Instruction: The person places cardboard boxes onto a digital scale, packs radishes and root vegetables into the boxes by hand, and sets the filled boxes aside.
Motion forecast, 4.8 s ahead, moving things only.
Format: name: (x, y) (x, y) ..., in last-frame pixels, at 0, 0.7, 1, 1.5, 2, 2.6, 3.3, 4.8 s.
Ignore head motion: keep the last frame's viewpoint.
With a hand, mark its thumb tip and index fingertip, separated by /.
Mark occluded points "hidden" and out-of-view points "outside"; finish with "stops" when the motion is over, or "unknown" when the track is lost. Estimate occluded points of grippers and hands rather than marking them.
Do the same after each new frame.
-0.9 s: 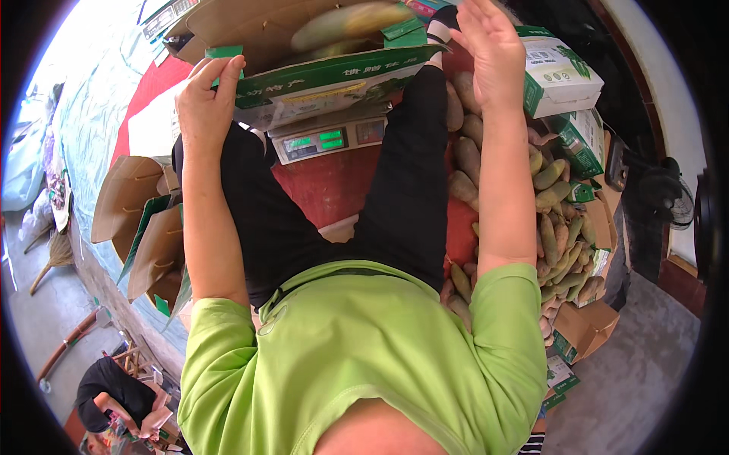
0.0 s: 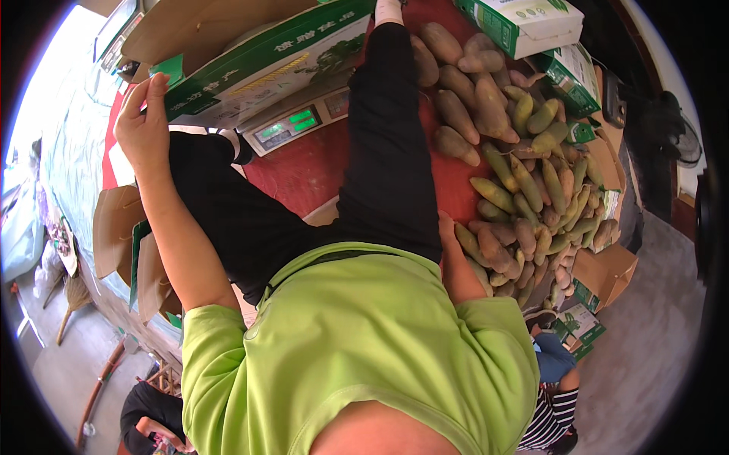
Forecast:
large green cardboard radish box: (251, 63) (255, 39) (248, 43) (251, 45) (257, 47) (256, 42) (248, 43) (249, 45)
left hand: (161, 75)/(161, 77) (148, 76)/(153, 76) (147, 76)/(151, 77) (147, 77)/(150, 76) (156, 72)/(158, 72) (171, 72)/(168, 78) (176, 74)/(173, 78) (133, 154)/(138, 149)
right hand: (433, 214)/(429, 211) (426, 214)/(424, 211) (440, 226)/(441, 222) (440, 233)/(442, 221) (458, 220)/(459, 216) (511, 179)/(517, 177) unknown

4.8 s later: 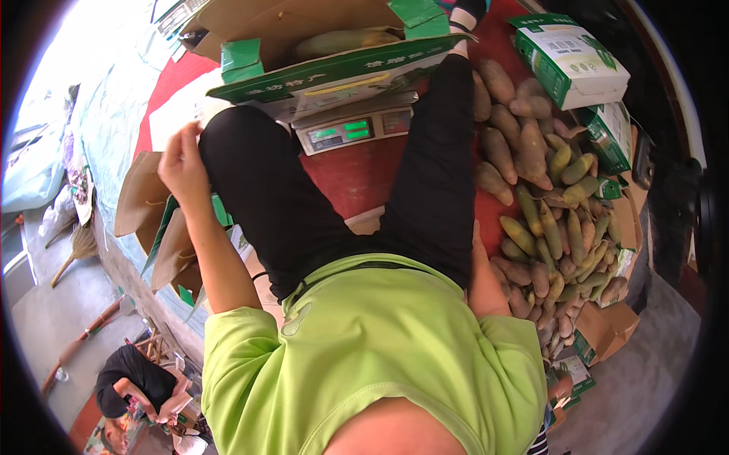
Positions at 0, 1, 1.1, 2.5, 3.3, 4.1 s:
large green cardboard radish box: (330, 57) (330, 57) (330, 57) (330, 57) (330, 57) (330, 34)
open cardboard box with brown flaps: (146, 199) (146, 199) (146, 199) (165, 203) (196, 253) (159, 252)
open cardboard box with green flaps: (182, 250) (203, 256) (203, 255) (147, 323) stops
left hand: (189, 127)/(194, 124) (268, 203)/(261, 192) (271, 208)/(265, 195) (203, 158)/(172, 157) (239, 267)/(238, 269) (230, 74)/(240, 73)

